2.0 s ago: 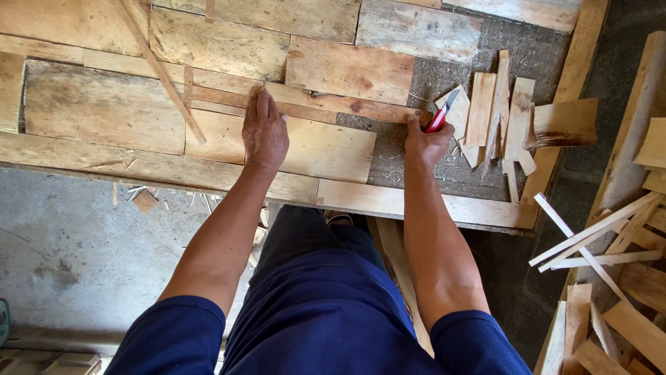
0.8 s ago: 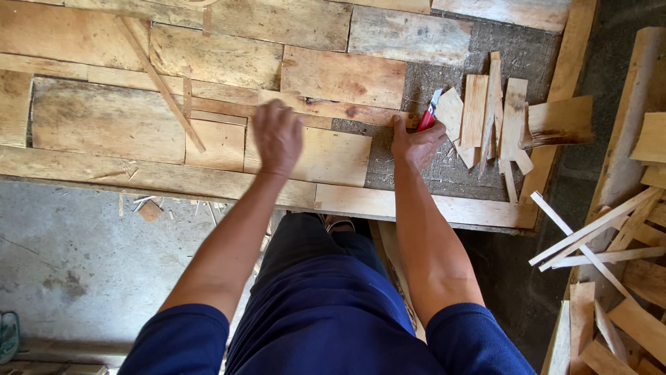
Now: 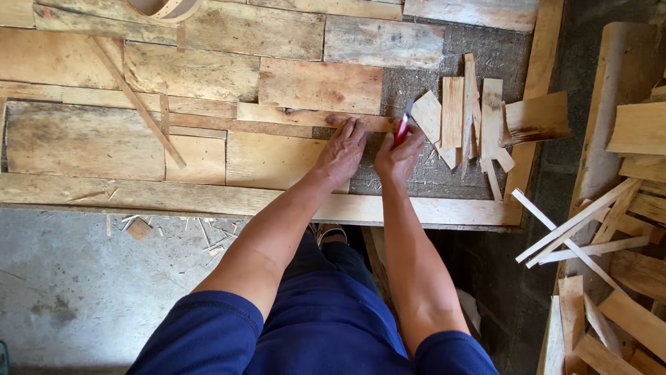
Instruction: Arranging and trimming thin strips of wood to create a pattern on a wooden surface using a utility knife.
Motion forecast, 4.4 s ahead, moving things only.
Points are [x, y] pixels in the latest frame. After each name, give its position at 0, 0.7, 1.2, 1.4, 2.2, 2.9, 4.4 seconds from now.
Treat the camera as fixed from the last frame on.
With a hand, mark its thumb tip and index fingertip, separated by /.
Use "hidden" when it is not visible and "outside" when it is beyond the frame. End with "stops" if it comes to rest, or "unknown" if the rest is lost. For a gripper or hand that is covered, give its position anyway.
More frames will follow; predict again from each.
red utility knife: [403, 126] [380, 135] [378, 133] [379, 134] [377, 135] [377, 143] [381, 131]
left hand: [356, 147]/[361, 128] [348, 146]/[359, 134] [345, 148]/[352, 143] [346, 148]/[352, 144] [352, 146]/[369, 120] [358, 146]/[370, 118] [348, 149]/[348, 149]
right hand: [390, 135]/[411, 129] [377, 147]/[383, 136] [380, 152]/[386, 133] [381, 153]/[390, 132] [379, 151]/[383, 134] [379, 158]/[381, 139] [382, 145]/[385, 128]

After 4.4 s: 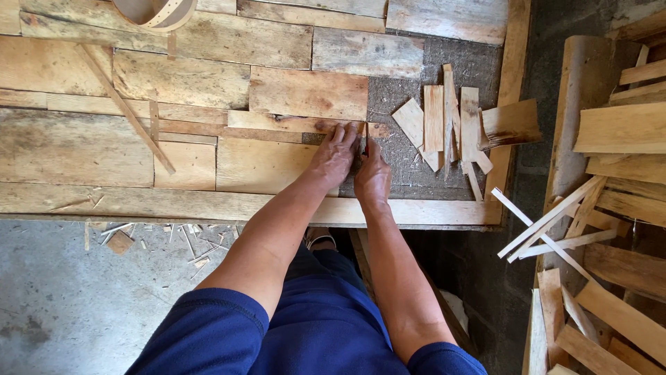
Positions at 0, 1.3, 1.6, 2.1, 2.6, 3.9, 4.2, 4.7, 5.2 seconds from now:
left hand: [336, 161]/[335, 161] [345, 159]/[357, 128] [344, 162]/[354, 134] [342, 160]/[350, 143] [343, 159]/[359, 131] [339, 165]/[342, 152] [341, 162]/[344, 146] [343, 162]/[356, 133] [346, 163]/[358, 129]
right hand: [368, 157]/[371, 141] [366, 160]/[366, 145] [372, 171]/[370, 151] [369, 156]/[370, 140] [370, 156]/[370, 133] [370, 160]/[373, 140] [368, 155]/[371, 138] [367, 158]/[369, 137] [371, 163]/[367, 145]

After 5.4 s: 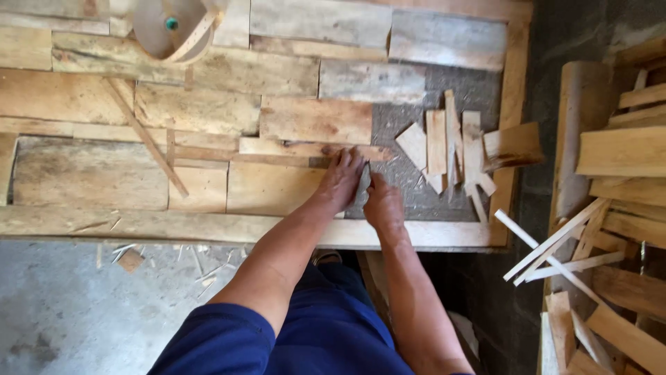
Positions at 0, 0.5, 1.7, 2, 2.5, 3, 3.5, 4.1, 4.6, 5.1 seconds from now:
red utility knife: [370, 180] [404, 154] [400, 170] [372, 174] [370, 172] [372, 181] [399, 171] [350, 199] [378, 165] [378, 163]
long knotted wood strip: [314, 149] [313, 152] [304, 151] [303, 152] [303, 152] [303, 151] [304, 150] [297, 162] stops
small square wood offcut: hidden hidden [396, 170] [399, 174] [399, 174] [399, 174] [400, 169] [337, 209] hidden hidden
left hand: [351, 187]/[359, 158] [343, 186]/[360, 158] [345, 189]/[361, 163] [342, 189]/[353, 172] [345, 184]/[361, 169] [356, 185]/[369, 164] [350, 186]/[357, 159] [336, 209]/[335, 198] [150, 297]/[151, 294] [157, 289]/[144, 297]
right hand: [370, 189]/[369, 173] [392, 163]/[401, 163] [392, 178]/[404, 163] [370, 183]/[376, 166] [370, 183]/[375, 166] [374, 194]/[373, 174] [398, 185]/[405, 166] [330, 219]/[342, 200] [361, 168]/[374, 168] [360, 168]/[373, 166]

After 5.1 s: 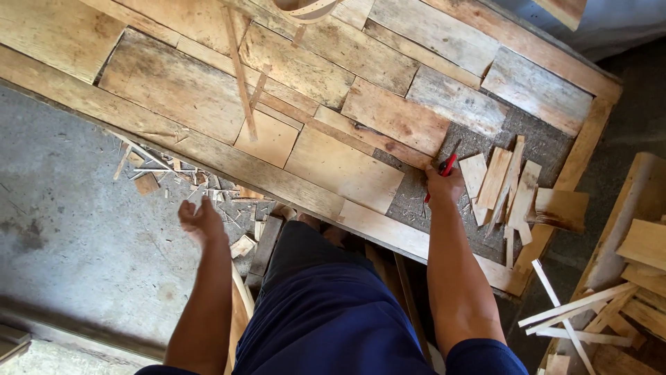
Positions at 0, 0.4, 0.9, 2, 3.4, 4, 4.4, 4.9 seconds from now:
red utility knife: [446, 167] [456, 177] [495, 217] [447, 190] [476, 175] [478, 172] [489, 167] [488, 161]
long knotted wood strip: [373, 138] [381, 147] [422, 202] [427, 206] [429, 210] [430, 210] [431, 217] [433, 211]
left hand: [203, 197]/[185, 201] [284, 170]/[281, 167] [365, 190]/[373, 183] [405, 211]/[402, 211] [427, 201]/[426, 208] [427, 201]/[426, 208] [433, 206]/[432, 207] [431, 201]/[431, 204]
right hand: [428, 165]/[440, 168] [436, 177]/[442, 178] [475, 215]/[478, 218] [424, 199]/[444, 197] [454, 175]/[458, 164] [455, 175]/[462, 161] [469, 166]/[471, 160] [466, 159]/[471, 152]

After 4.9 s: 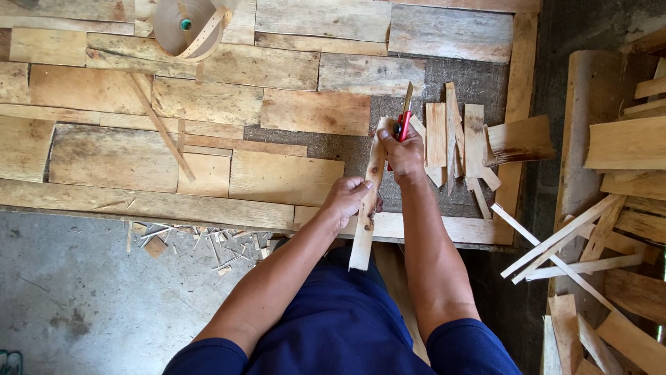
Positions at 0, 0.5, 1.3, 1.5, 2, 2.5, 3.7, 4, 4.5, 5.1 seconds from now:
red utility knife: [403, 124] [415, 118] [414, 140] [419, 139] [399, 141] [390, 133] [387, 154] [389, 165] [410, 160] [390, 148]
long knotted wood strip: [371, 193] [374, 185] [375, 175] [378, 170] stops
left hand: [371, 183]/[375, 185] [367, 179]/[380, 185] [374, 174]/[373, 173] [375, 169]/[374, 167] [362, 165]/[364, 162] [364, 167]/[378, 150] [370, 170]/[381, 143] [373, 175]/[381, 140] [367, 160]/[380, 144] [369, 165]/[379, 142]
right hand: [380, 131]/[383, 122] [395, 121]/[390, 112] [403, 148]/[404, 140] [410, 146]/[412, 136] [402, 158]/[406, 135] [396, 149]/[400, 123] [394, 165]/[394, 144] [398, 181]/[394, 155] [408, 172]/[410, 157] [389, 160]/[398, 139]

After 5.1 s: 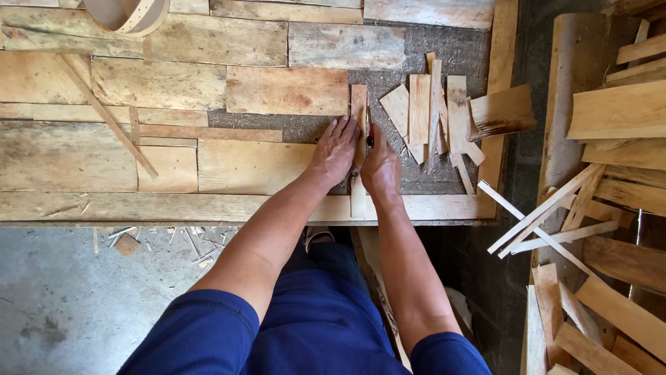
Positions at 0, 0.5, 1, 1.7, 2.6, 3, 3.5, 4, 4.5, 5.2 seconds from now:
red utility knife: [370, 133] [370, 144] [388, 160] [384, 168] [393, 173] [387, 174] [383, 170] [395, 130] [396, 142] [373, 117]
long knotted wood strip: [359, 152] [360, 153] [361, 152] [376, 148] [381, 161] [375, 159] [369, 161] [360, 155] stops
thin wood sliver: hidden hidden hidden hidden hidden [370, 128] [185, 124] [179, 129] stops
left hand: [350, 151]/[359, 125] [353, 159]/[362, 120] [344, 148]/[359, 127] [352, 149]/[353, 147] [372, 176]/[369, 173] [372, 128]/[372, 129] [230, 139]/[237, 155] [358, 174]/[353, 166] [359, 170]/[345, 164] [356, 171]/[362, 130]
right hand: [371, 146]/[379, 122] [384, 155]/[377, 128] [383, 183]/[379, 160] [375, 189]/[380, 171] [390, 152]/[391, 142] [383, 154]/[382, 143] [375, 151]/[377, 139] [385, 147]/[386, 133] [397, 156]/[401, 131] [373, 134]/[380, 109]

